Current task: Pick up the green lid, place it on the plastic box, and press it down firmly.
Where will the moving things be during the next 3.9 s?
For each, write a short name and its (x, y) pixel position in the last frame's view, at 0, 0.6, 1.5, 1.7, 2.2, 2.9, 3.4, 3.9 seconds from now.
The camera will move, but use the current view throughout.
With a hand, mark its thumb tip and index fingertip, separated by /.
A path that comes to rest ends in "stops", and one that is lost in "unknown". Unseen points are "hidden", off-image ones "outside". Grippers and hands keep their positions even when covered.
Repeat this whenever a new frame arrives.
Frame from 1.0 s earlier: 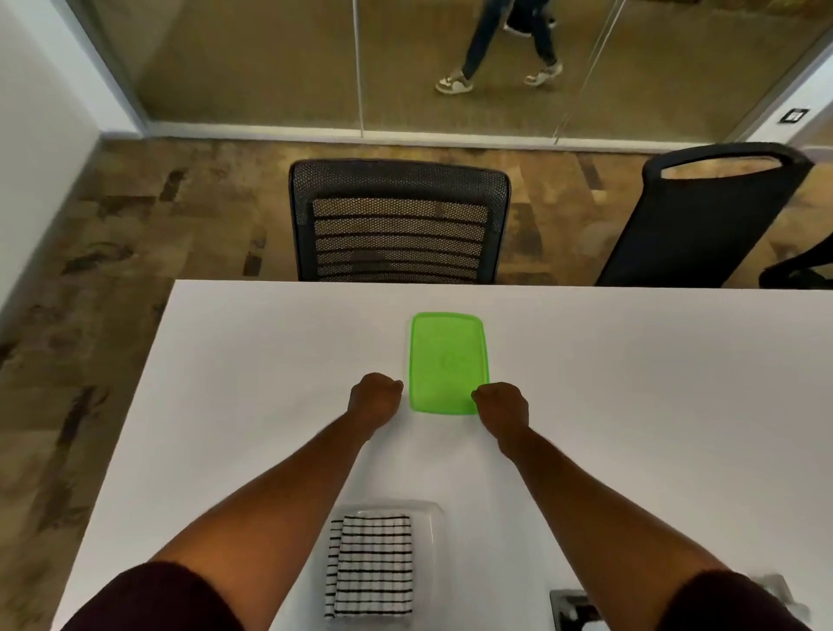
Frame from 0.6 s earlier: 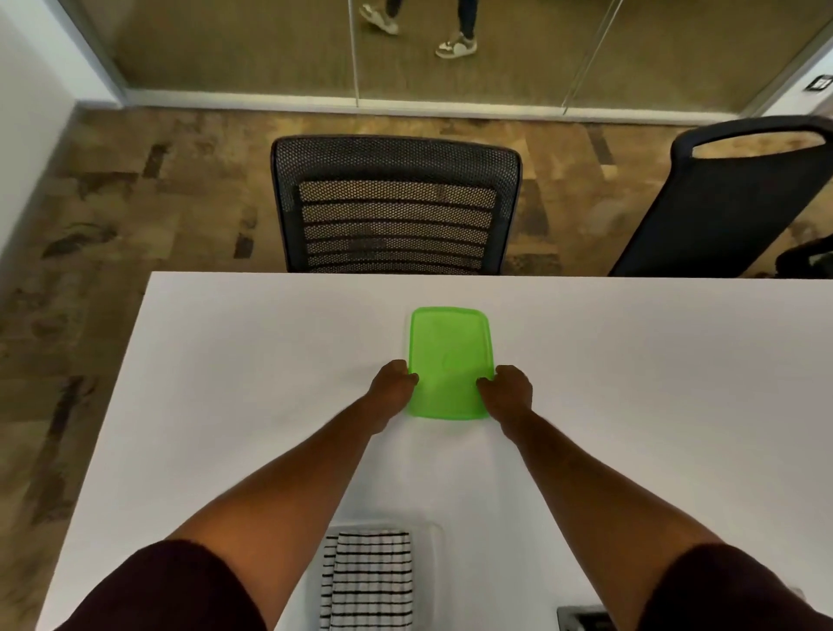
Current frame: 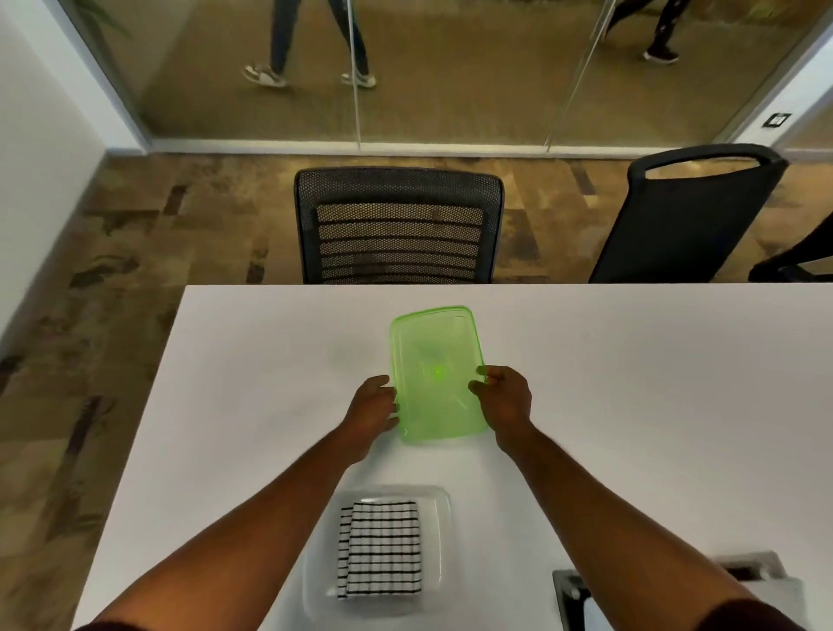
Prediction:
green plastic lid: (437, 375) (383, 452) (389, 562) (386, 567) (377, 560) (382, 552) stops
left hand: (394, 395)/(392, 382) (309, 414)/(346, 419) (315, 529)/(307, 495) (318, 531)/(306, 495) (313, 534)/(302, 499) (300, 493)/(304, 515) (302, 490)/(310, 518) (301, 491)/(309, 522)
right hand: (473, 386)/(478, 373) (431, 482)/(418, 469) (455, 539)/(466, 507) (450, 547)/(464, 515) (438, 538)/(451, 502) (451, 484)/(454, 495) (451, 478)/(449, 502) (449, 477)/(448, 502)

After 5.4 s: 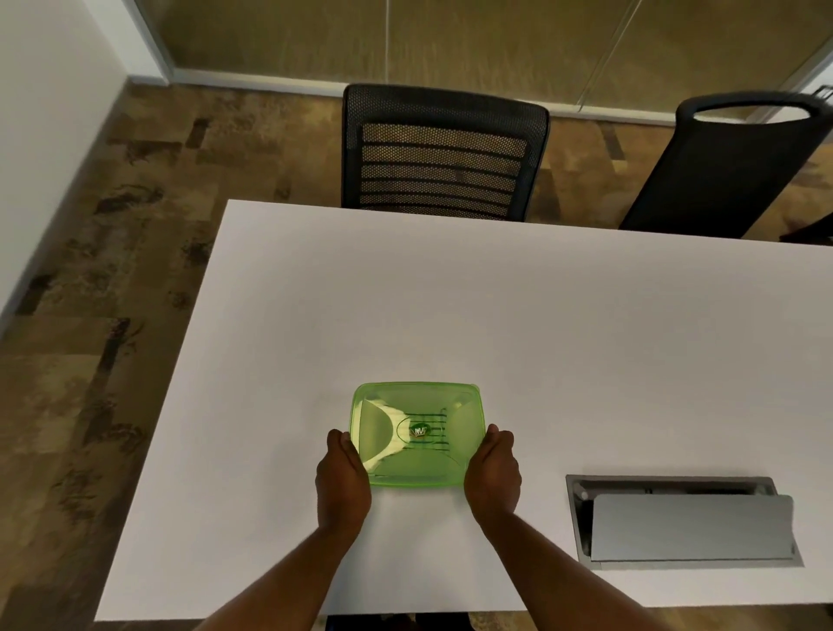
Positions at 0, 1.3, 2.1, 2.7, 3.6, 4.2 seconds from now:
green plastic lid: (418, 433) (418, 432) (416, 433) (437, 385) (431, 250) (432, 247)
clear plastic box with checkered cloth: (418, 437) (418, 437) (416, 437) (436, 389) (430, 255) (432, 251)
left hand: (341, 437)/(349, 454) (407, 490)/(410, 383) (355, 443)/(353, 432) (376, 390)/(382, 381) (381, 247)/(385, 250) (384, 240)/(383, 248)
right hand: (496, 431)/(488, 448) (429, 489)/(423, 380) (470, 431)/(483, 423) (486, 391)/(484, 384) (474, 246)/(473, 253) (474, 242)/(477, 250)

